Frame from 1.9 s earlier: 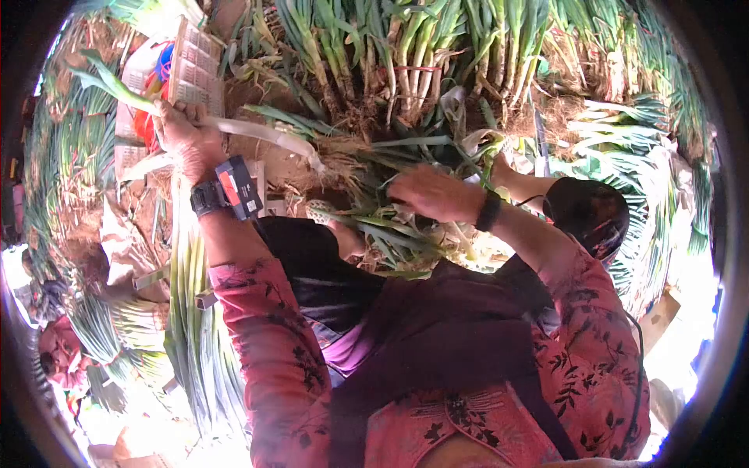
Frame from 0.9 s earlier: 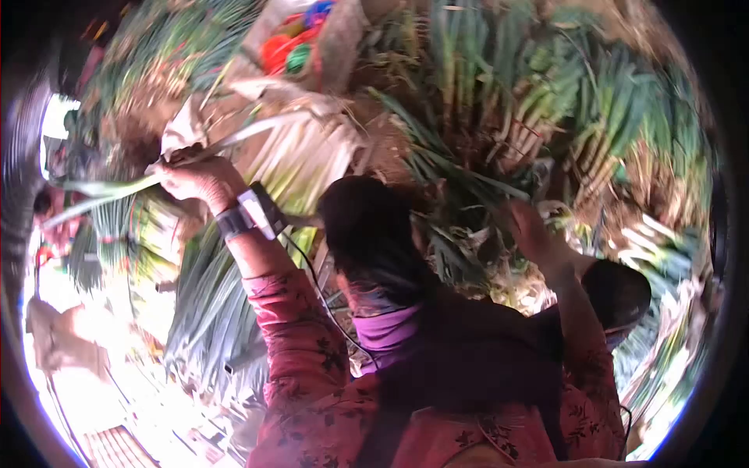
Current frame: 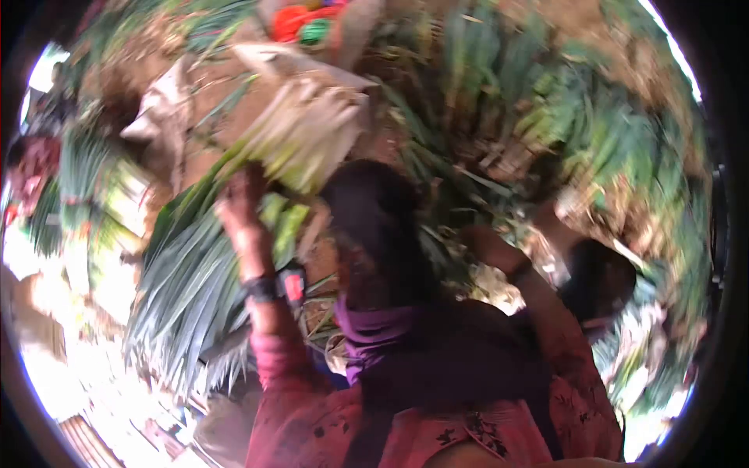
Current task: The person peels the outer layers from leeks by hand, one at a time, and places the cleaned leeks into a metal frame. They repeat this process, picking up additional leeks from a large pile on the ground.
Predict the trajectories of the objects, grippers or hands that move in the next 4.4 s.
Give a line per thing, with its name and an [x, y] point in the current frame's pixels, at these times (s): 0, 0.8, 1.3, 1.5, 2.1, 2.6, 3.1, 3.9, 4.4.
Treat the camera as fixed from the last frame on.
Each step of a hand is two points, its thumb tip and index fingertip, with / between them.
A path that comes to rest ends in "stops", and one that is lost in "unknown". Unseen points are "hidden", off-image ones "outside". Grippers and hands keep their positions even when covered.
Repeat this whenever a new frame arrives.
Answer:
long leek with green leaves: hidden [454, 85] [460, 121] [468, 110] [524, 111] [564, 108] [570, 71] [582, 126] [530, 70]
left hand: [240, 169]/[254, 160] [429, 76]/[438, 86] [465, 80]/[470, 92] [475, 97]/[476, 106] [523, 117]/[523, 112] [580, 117]/[577, 105] [553, 93]/[546, 82] [578, 157]/[566, 140] [489, 254]/[497, 222]
right hand: [467, 243]/[465, 238] [441, 123]/[454, 118] [453, 204]/[452, 199] [464, 172]/[459, 173] [524, 248]/[520, 238] [531, 254]/[528, 248] [538, 240]/[532, 224] [554, 231]/[547, 212] [539, 223]/[549, 206]

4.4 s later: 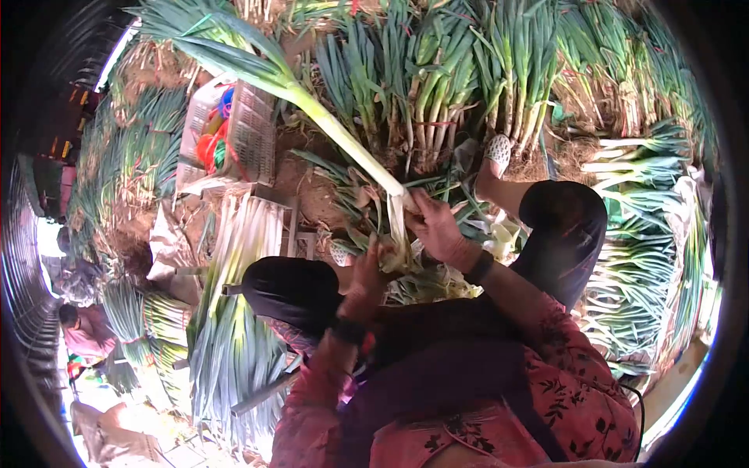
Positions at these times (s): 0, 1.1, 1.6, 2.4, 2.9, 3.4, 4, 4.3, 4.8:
long leek with green leaves: [304, 102] [280, 105] [279, 113] [250, 145] [219, 183] [241, 175] [213, 207] [212, 209] [209, 220]
left hand: [390, 266]/[377, 237] [314, 152]/[308, 151] [299, 155]/[293, 163] [241, 143]/[261, 136] [203, 168]/[212, 167] [209, 164]/[224, 161] [181, 209]/[193, 198] [182, 215]/[191, 199] [177, 224]/[185, 209]
right hand: [409, 216]/[407, 195] [397, 220]/[397, 194] [390, 225]/[390, 199] [332, 203]/[324, 179] [441, 272]/[445, 267] [314, 206]/[302, 194] [344, 199]/[337, 181] [308, 204]/[308, 191] [317, 220]/[318, 213]

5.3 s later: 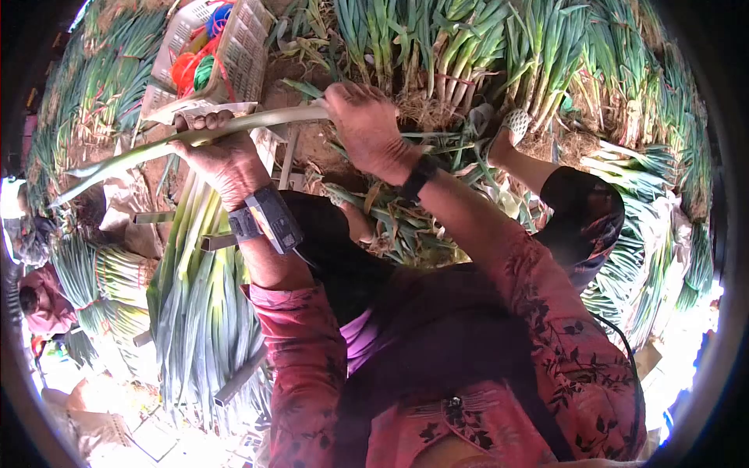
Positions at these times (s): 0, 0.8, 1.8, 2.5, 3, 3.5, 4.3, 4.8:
long leek with green leaves: [201, 136] [206, 138] [208, 140] [191, 137] [208, 133] [197, 132] [221, 109] [250, 83]
left hand: [164, 141]/[183, 120] [149, 152]/[164, 136] [152, 155]/[162, 143] [132, 151]/[153, 118] [144, 146]/[170, 120] [128, 151]/[155, 115] [163, 108]/[199, 78] [199, 71]/[231, 55]
right hand: [339, 117]/[337, 106] [369, 132]/[372, 113] [441, 111]/[433, 101] [462, 175]/[460, 168] [348, 117]/[341, 90] [463, 161]/[459, 155] [396, 159]/[389, 150] [377, 153]/[369, 150]

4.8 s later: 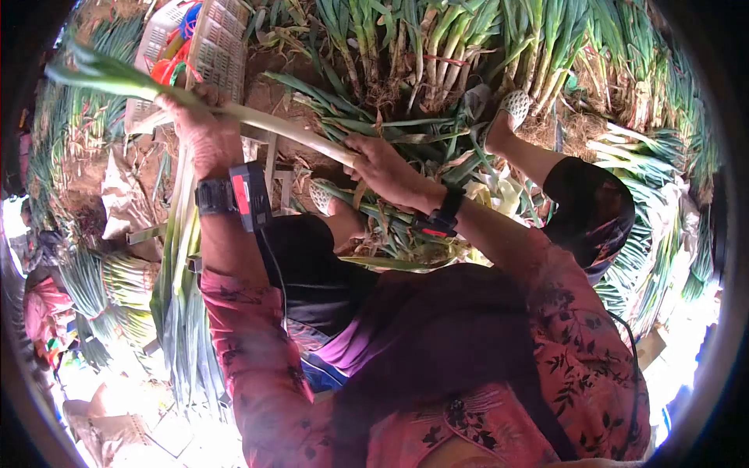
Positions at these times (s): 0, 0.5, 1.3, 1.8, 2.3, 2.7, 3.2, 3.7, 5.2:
long leek with green leaves: [205, 104] [211, 101] [269, 49] [654, 61] hidden hidden hidden hidden hidden
thick leek with broad leaves: hidden hidden hidden hidden hidden [390, 18] [362, 25] [355, 27] [259, 76]
left hand: [154, 99]/[185, 74] [164, 91]/[188, 82] [242, 30]/[266, 22] [575, 95]/[563, 83] [277, 84]/[286, 63] [293, 40]/[299, 35] [301, 100]/[308, 86] [299, 95]/[309, 83] [233, 73]/[231, 58]
right hand: [351, 160]/[343, 155] [332, 153]/[328, 150] [334, 183]/[335, 191] [609, 197]/[599, 176] [619, 317]/[620, 311] [587, 117]/[584, 94] [372, 67]/[376, 65] [360, 106]/[359, 104] [431, 139]/[427, 127]

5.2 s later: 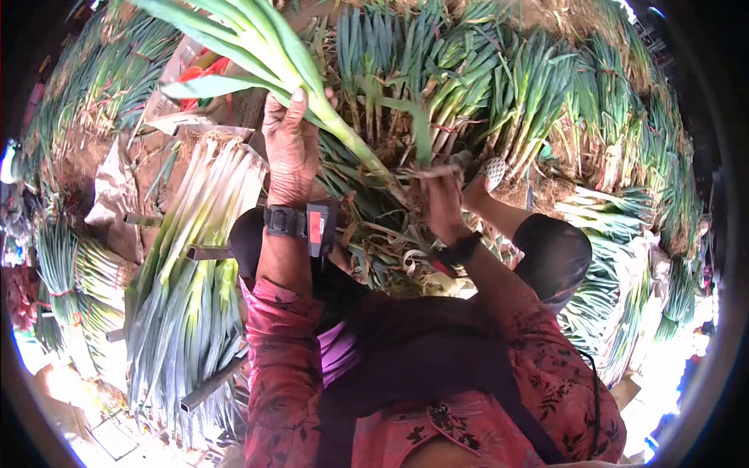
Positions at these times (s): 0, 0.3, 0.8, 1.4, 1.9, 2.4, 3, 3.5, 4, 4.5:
thick leek with broad leaves: [307, 103] [286, 106] [369, 100] [395, 56] [385, 72] [307, 85] [217, 108] [219, 104] [174, 168] [104, 289]
left hand: [301, 92]/[299, 81] [276, 91]/[273, 79] [375, 130]/[379, 91] [414, 177]/[411, 157] [428, 160]/[426, 154] [281, 71]/[328, 62] [174, 98]/[206, 83] [186, 91]/[227, 70] [130, 158]/[153, 120] [74, 289]/[70, 277]
right hand: [421, 181]/[419, 172] [420, 199]/[421, 175] [395, 189]/[398, 174] [419, 208]/[416, 204] [414, 190]/[420, 175] [388, 188]/[391, 164] [411, 223]/[407, 209] [427, 249]/[421, 236] [424, 240]/[420, 233] [171, 215]/[169, 211]

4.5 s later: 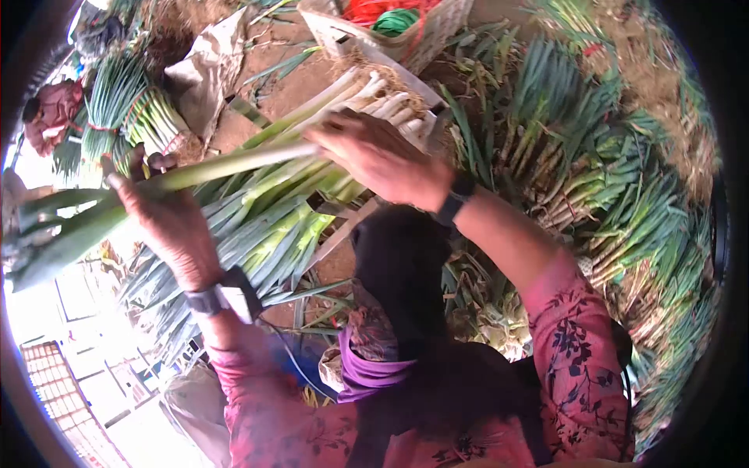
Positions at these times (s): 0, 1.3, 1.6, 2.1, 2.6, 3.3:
thick leek with broad leaves: [164, 184] [264, 143] [260, 133] [260, 133] hidden hidden
leek with a dry outer leaf: hidden [537, 129] [537, 129] [541, 126] [540, 189] [656, 247]
left hand: [118, 177]/[119, 149] [243, 162]/[242, 141] [237, 152]/[236, 138] [276, 114]/[279, 117] [543, 168]/[542, 147] [646, 290]/[656, 263]
right hand: [329, 150]/[327, 142] [405, 111]/[400, 96] [511, 172]/[513, 166] [534, 146]/[530, 151] [515, 224]/[510, 225] [596, 315]/[593, 307]

